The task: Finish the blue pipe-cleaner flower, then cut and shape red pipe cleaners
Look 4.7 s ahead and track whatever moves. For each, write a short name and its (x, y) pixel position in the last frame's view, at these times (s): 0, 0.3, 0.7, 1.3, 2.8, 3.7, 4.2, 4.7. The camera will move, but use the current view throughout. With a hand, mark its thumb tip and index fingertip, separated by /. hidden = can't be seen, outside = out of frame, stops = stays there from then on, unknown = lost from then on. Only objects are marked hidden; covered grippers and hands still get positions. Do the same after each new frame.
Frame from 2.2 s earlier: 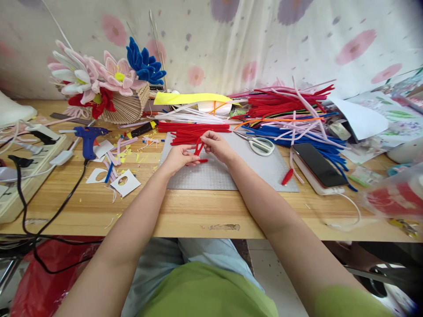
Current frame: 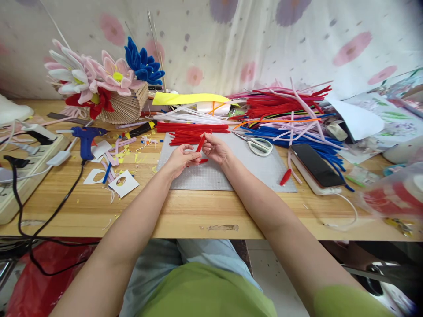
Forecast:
short red pipe cleaner: (200, 144) (201, 145) (200, 144) (194, 159) stops
left hand: (204, 154)/(193, 148) (204, 154)/(193, 149) (200, 151)/(192, 147) (187, 147)/(188, 144) (198, 149)/(199, 149) (198, 156)/(201, 157) (196, 154)/(201, 151) (199, 155)/(203, 154)
right hand: (201, 133)/(203, 136) (202, 135)/(206, 136) (206, 133)/(208, 134) (218, 127)/(216, 132) (201, 139)/(204, 140) (198, 144)/(201, 145) (205, 136)/(200, 135) (202, 136)/(203, 139)

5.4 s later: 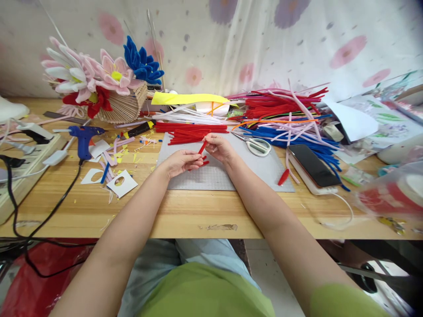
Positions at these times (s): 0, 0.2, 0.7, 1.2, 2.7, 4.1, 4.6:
short red pipe cleaner: (202, 148) (200, 149) (196, 154) stops
short red pipe cleaner: hidden hidden hidden (191, 139) (194, 147) (202, 146) (204, 145)
left hand: (201, 156)/(202, 157) (199, 156)/(199, 157) (183, 147)/(184, 142) (179, 140)/(182, 141) (196, 153)/(196, 155) (199, 159)/(201, 156) (196, 162)/(202, 154)
right hand: (203, 138)/(205, 141) (204, 140)/(204, 142) (206, 140)/(204, 140) (202, 146)/(198, 134) (196, 139)/(200, 141) (203, 135)/(205, 137) (206, 135)/(208, 138)

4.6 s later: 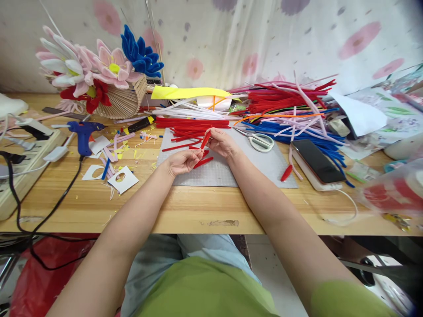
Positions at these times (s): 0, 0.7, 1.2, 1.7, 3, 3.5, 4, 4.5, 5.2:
short red pipe cleaner: (206, 140) (200, 146) (200, 154) (200, 154) hidden hidden hidden hidden hidden
short red pipe cleaner: hidden hidden hidden (191, 135) (197, 144) (199, 140) (203, 142) (203, 142) (200, 148)
left hand: (197, 158)/(203, 149) (197, 153)/(196, 153) (172, 146)/(173, 146) (181, 136)/(182, 135) (203, 151)/(200, 149) (200, 147)/(200, 147) (204, 151)/(203, 150) (203, 151)/(202, 150) (194, 149)/(195, 144)
right hand: (207, 130)/(210, 133) (205, 139)/(208, 140) (208, 136)/(212, 139) (202, 132)/(201, 135) (192, 143)/(201, 142) (202, 132)/(197, 135) (201, 133)/(202, 135) (203, 133)/(208, 134) (205, 141)/(201, 137)

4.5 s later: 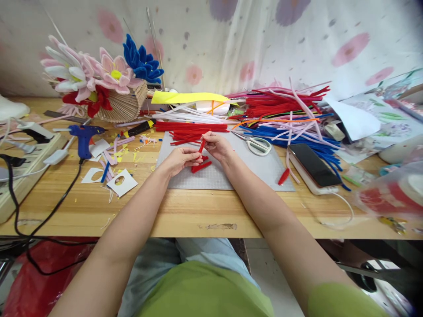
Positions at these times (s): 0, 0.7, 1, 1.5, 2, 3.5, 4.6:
short red pipe cleaner: hidden hidden hidden (189, 140) (190, 135) (195, 148) (197, 149)
left hand: (202, 155)/(200, 154) (193, 153)/(194, 148) (184, 146)/(185, 139) (176, 143)/(179, 137) (186, 137)/(192, 134) (199, 151)/(203, 155) (203, 158)/(207, 155)
right hand: (201, 137)/(207, 138) (204, 145)/(200, 141) (205, 142)/(201, 142) (204, 141)/(202, 141) (197, 142)/(196, 146) (198, 142)/(190, 140) (197, 143)/(194, 140)

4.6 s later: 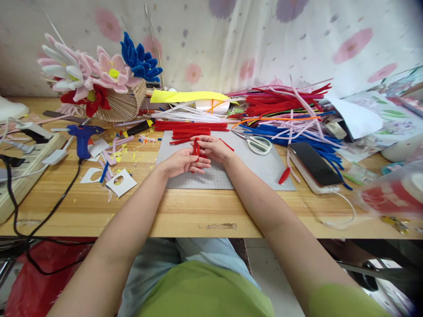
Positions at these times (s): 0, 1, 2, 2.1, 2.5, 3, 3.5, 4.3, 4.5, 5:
red pipe-cleaner petal: (284, 175) (284, 175) (284, 175) (284, 175) (284, 175) (284, 175) (266, 163) (242, 148) (214, 156) (214, 156)
short red pipe cleaner: (201, 167) (201, 167) (201, 167) (201, 167) (201, 167) (194, 155) hidden hidden hidden hidden
short red pipe cleaner: (227, 144) (227, 144) (227, 144) (227, 144) (227, 144) (227, 144) (227, 144) (226, 127) hidden hidden
left hand: (202, 158)/(206, 154) (203, 159)/(203, 156) (200, 157)/(203, 154) (200, 157)/(202, 154) (194, 146)/(188, 142) (196, 158)/(196, 144) (197, 157)/(202, 148) (215, 140)/(222, 137) (193, 151)/(200, 139) (189, 153)/(193, 147)
right hand: (196, 142)/(193, 139) (199, 137)/(195, 142) (195, 135)/(200, 141) (197, 135)/(203, 141) (202, 134)/(206, 137) (200, 148)/(201, 148) (235, 144)/(232, 143) (250, 153)/(245, 153) (215, 148)/(216, 146) (196, 139)/(194, 139)

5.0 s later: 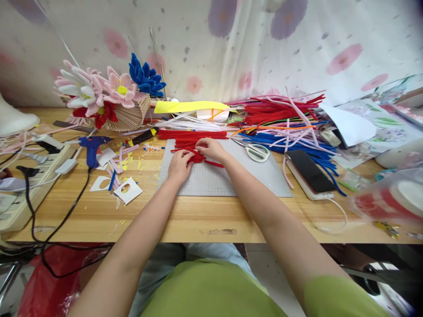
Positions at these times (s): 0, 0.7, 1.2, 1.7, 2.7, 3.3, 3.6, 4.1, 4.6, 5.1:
red pipe-cleaner petal: (213, 164) (213, 164) (213, 164) (212, 164) (201, 168) (204, 160) stops
left hand: (191, 162)/(195, 155) (196, 154)/(201, 149) (188, 154)/(188, 143) (184, 158)/(187, 157) (205, 170)/(204, 164) (206, 169)/(211, 163) (207, 170)/(211, 167) (209, 170)/(212, 167) (206, 168)/(209, 170) (210, 168)/(208, 172)
right hand: (198, 148)/(196, 148) (215, 144)/(210, 140) (212, 151)/(212, 153) (207, 160)/(205, 162) (202, 159)/(205, 161) (207, 154)/(205, 153) (208, 154)/(205, 153) (206, 153)/(206, 154) (206, 155)/(202, 152) (208, 154)/(206, 153)

